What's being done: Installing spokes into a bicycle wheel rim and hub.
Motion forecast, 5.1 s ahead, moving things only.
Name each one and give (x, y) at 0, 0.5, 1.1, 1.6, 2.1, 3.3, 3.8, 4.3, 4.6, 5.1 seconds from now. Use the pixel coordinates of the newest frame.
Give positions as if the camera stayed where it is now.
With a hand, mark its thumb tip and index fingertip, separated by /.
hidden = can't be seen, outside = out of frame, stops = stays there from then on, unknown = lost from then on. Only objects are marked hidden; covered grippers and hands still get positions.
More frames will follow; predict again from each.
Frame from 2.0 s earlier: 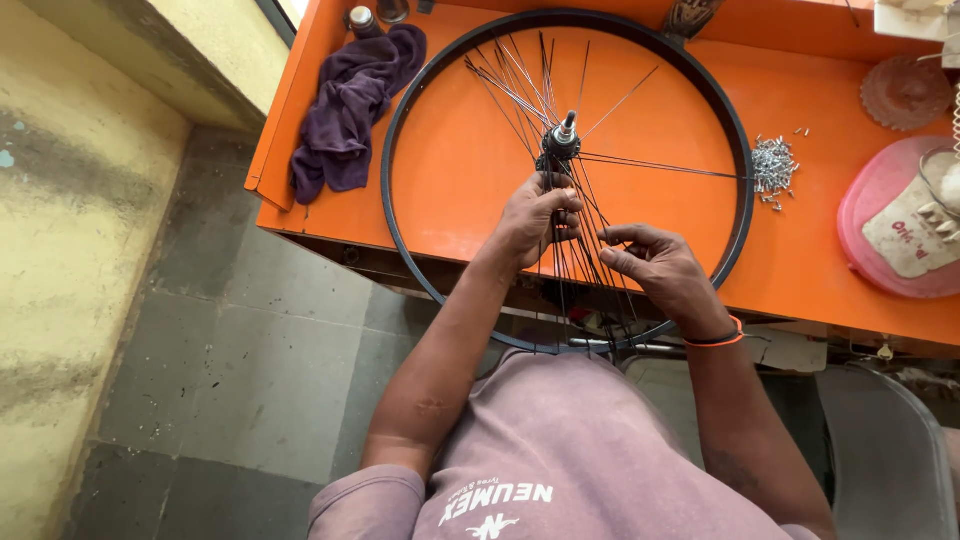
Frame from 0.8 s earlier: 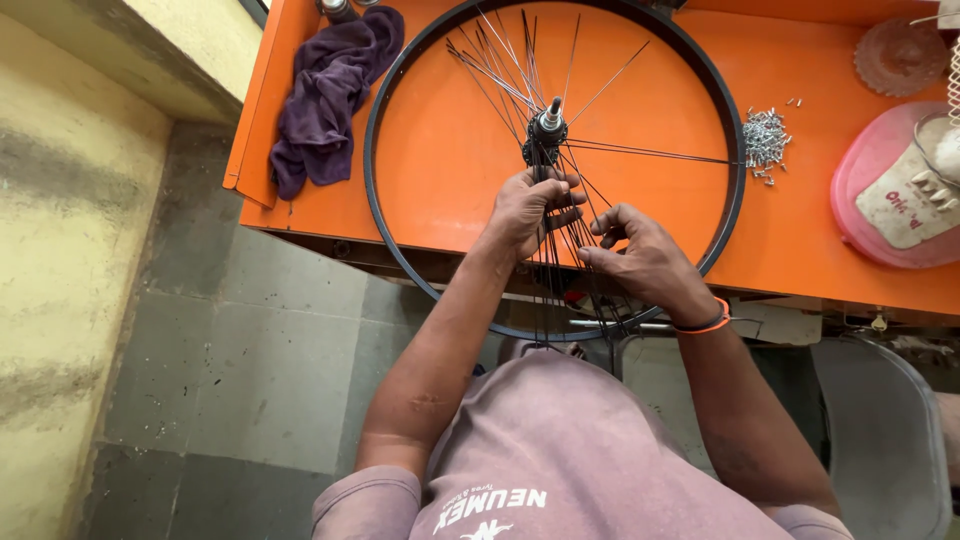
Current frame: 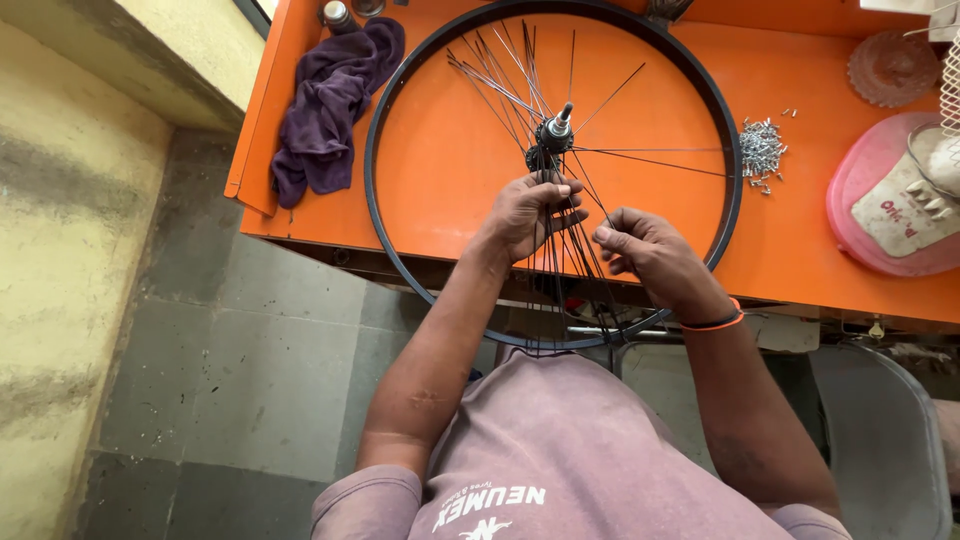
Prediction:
black hub with spokes: (550, 141) (550, 147) (528, 152) (531, 149) (545, 152) (549, 137) (542, 142) (535, 138) stops
left hand: (562, 186)/(564, 183) (556, 181)/(552, 188) (518, 189)/(510, 179) (470, 194)/(471, 165) (612, 224)/(615, 211) (600, 219)/(606, 178) (599, 224)/(602, 180) stops
right hand: (599, 232)/(599, 242) (595, 238)/(587, 240) (581, 245)/(579, 230) (585, 236)/(584, 209) (599, 250)/(604, 224) (865, 331)/(876, 314) (819, 163)/(819, 163) (759, 152)/(760, 144) (765, 142)/(763, 139) (807, 173)/(800, 175)

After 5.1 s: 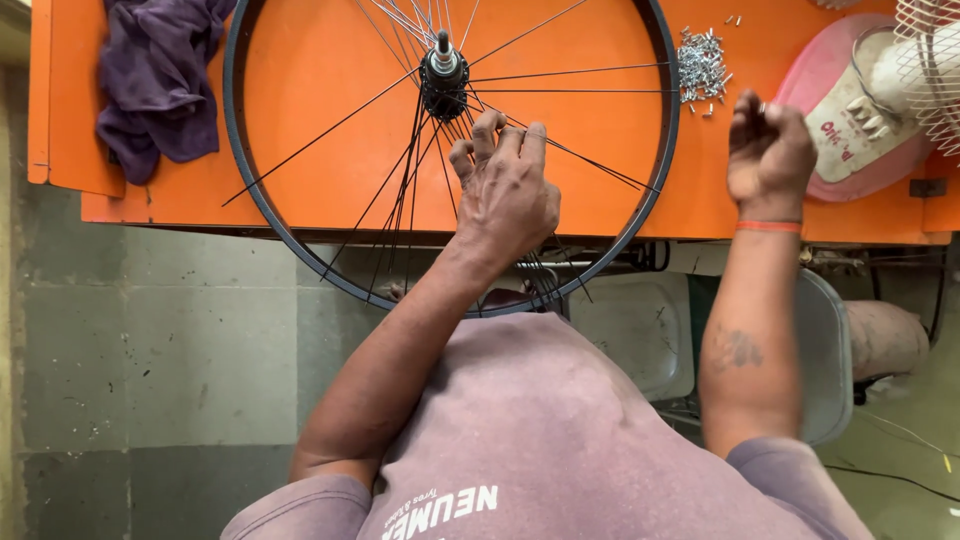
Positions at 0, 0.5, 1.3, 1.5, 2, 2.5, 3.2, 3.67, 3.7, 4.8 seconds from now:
black bicycle rim: (451, 112) (451, 112) (463, 148) (459, 158) (447, 177) (440, 185) (435, 194) (473, 188) (476, 188) (511, 151)
black hub with spokes: (444, 83) (462, 78) (445, 95) (445, 106) (440, 131) (442, 142) (449, 156) (444, 154) (445, 154) (488, 90)
left hand: (536, 191)/(534, 131) (554, 186)/(551, 125) (532, 163)/(538, 126) (531, 160)/(539, 132) (535, 154)/(538, 146) (535, 159)/(535, 146) (538, 164)/(537, 152) (543, 158)/(543, 158) (542, 159)/(544, 156) (517, 141)/(548, 123)
right hand: (771, 107)/(763, 109) (672, 245)/(624, 266) (697, 233)/(632, 271) (679, 235)/(631, 272) (668, 240)/(628, 277) (658, 248)/(618, 286) (668, 262)/(614, 300) (615, 268)/(613, 289) (615, 268)/(615, 289) (657, 256)/(658, 257)

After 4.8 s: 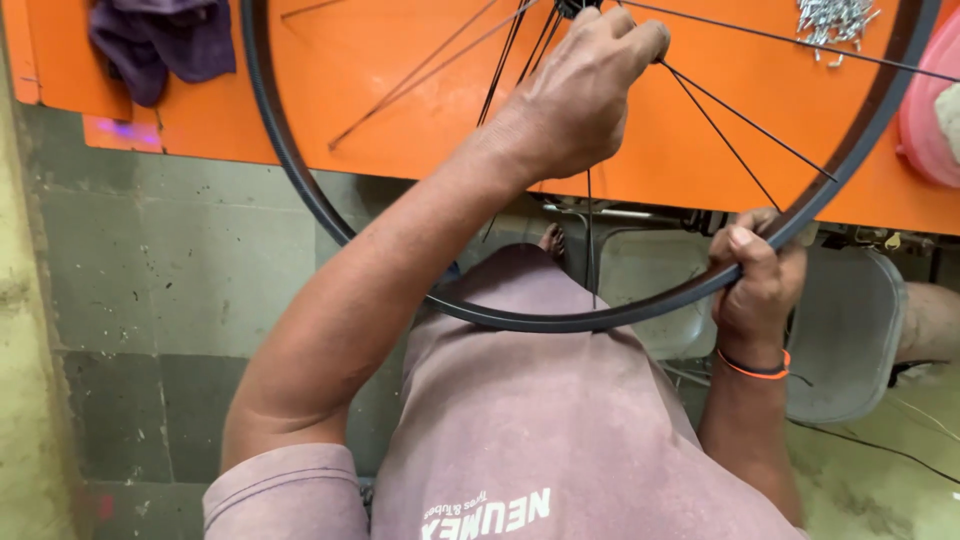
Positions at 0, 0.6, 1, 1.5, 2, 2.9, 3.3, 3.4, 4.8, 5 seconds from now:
black bicycle rim: (588, 90) (637, 47) (642, 82) (655, 121) (619, 141) (586, 153) (539, 147) (529, 141) (522, 158) (521, 159)
black hub with spokes: (574, 8) outside outside (518, 57) (500, 97) (519, 119) (525, 109) (529, 102) (552, 116) (552, 117)
left hand: (601, 79)/(645, 59) (671, 92)/(635, 94) (668, 79)/(636, 75) (663, 68)/(637, 67) (664, 115)/(626, 106) (690, 181)/(607, 168) (689, 165)/(609, 169) (688, 171)/(610, 171) (669, 140)/(649, 157) (667, 140)/(647, 157)
right hand: (742, 232)/(741, 232) (762, 279)/(760, 279) (787, 300)/(799, 286) (797, 307)/(815, 288) (793, 306)/(806, 281) (772, 285)/(772, 262) (763, 260)/(755, 244) (767, 249)/(758, 239) (807, 251)/(730, 257) (808, 252)/(731, 256)

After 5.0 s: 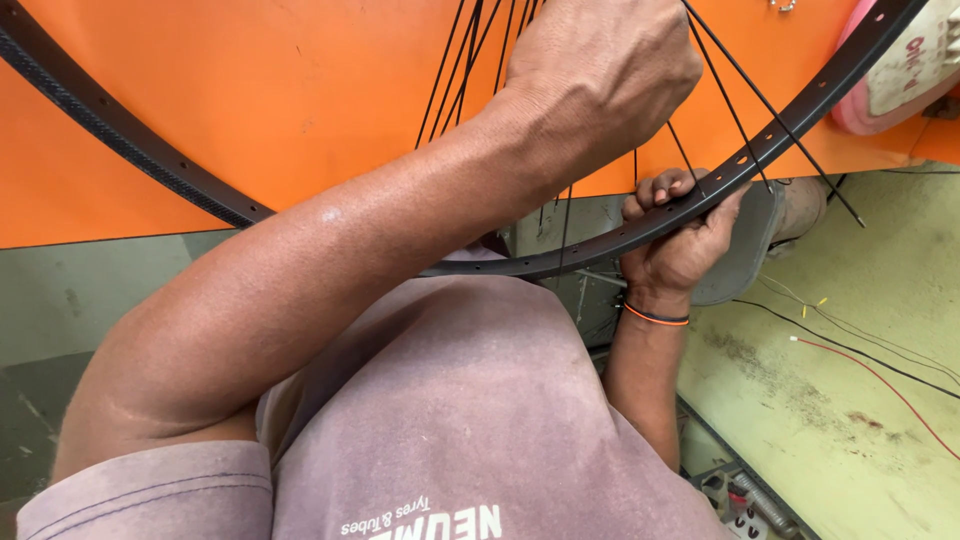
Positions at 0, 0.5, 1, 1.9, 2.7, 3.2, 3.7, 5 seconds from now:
black bicycle rim: (450, 67) (448, 66) (453, 66) (452, 62) outside (924, 103) outside outside
black hub with spokes: (495, 15) (481, 13) (484, 13) (485, 9) outside outside outside outside
left hand: (637, 57)/(612, 78) (620, 66)/(598, 89) (626, 62)/(609, 82) (645, 42)/(613, 71) (637, 2)/outside outside outside outside
right hand: (757, 188)/(682, 192) (762, 190)/(684, 193) (754, 188)/(685, 194) (762, 191)/(680, 195) (781, 196)/(707, 207) (876, 168)/(802, 205) outside/(847, 201) outside/(888, 161)

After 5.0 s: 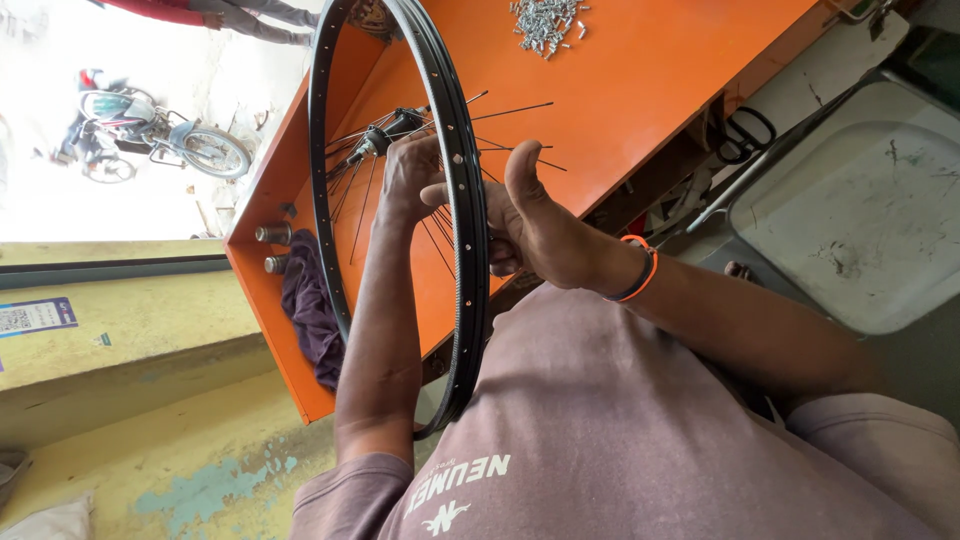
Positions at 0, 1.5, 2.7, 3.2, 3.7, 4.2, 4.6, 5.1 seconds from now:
black bicycle rim: (398, 202) (400, 197) (392, 232) (401, 249) (409, 258) (407, 260) (398, 258) (406, 252)
black hub with spokes: (387, 135) (391, 131) (396, 162) (428, 184) (442, 183) (441, 183) (434, 176) (430, 169)
left hand: (462, 158)/(454, 154) (468, 156)/(461, 145) (486, 182)/(461, 189) (495, 160)/(473, 178) stops
right hand: (541, 144)/(423, 204) (539, 146)/(429, 206) (562, 153)/(555, 141) (603, 118)/(578, 131) (594, 133)/(578, 131) (590, 138)/(574, 133) (581, 132)/(567, 134) (599, 109)/(590, 123)

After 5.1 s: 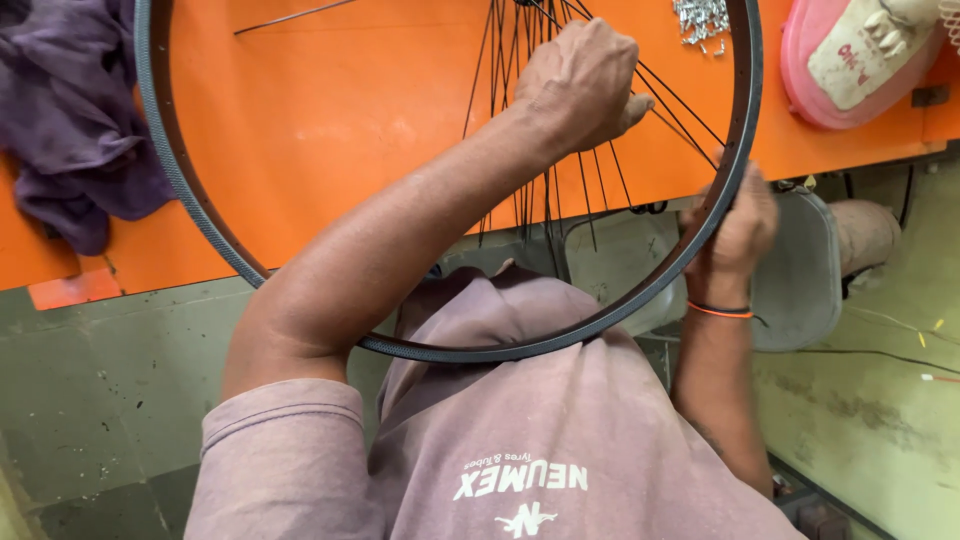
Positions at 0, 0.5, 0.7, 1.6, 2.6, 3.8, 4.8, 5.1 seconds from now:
black bicycle rim: (447, 105) (469, 82) (454, 74) (454, 74) (412, 74) (402, 88) stops
black hub with spokes: (533, 6) outside outside outside outside (454, 7) stops
left hand: (643, 98)/(587, 94) (635, 117)/(592, 95) (624, 122)/(604, 72) (610, 114)/(570, 101) (606, 99)/(560, 94) (586, 86)/(569, 83) stops
right hand: (760, 164)/(721, 155) outside outside (582, 36)/(589, 57) (689, 11)/outside (718, 145)/(713, 134) (719, 153)/(717, 148) (708, 159)/(718, 148)

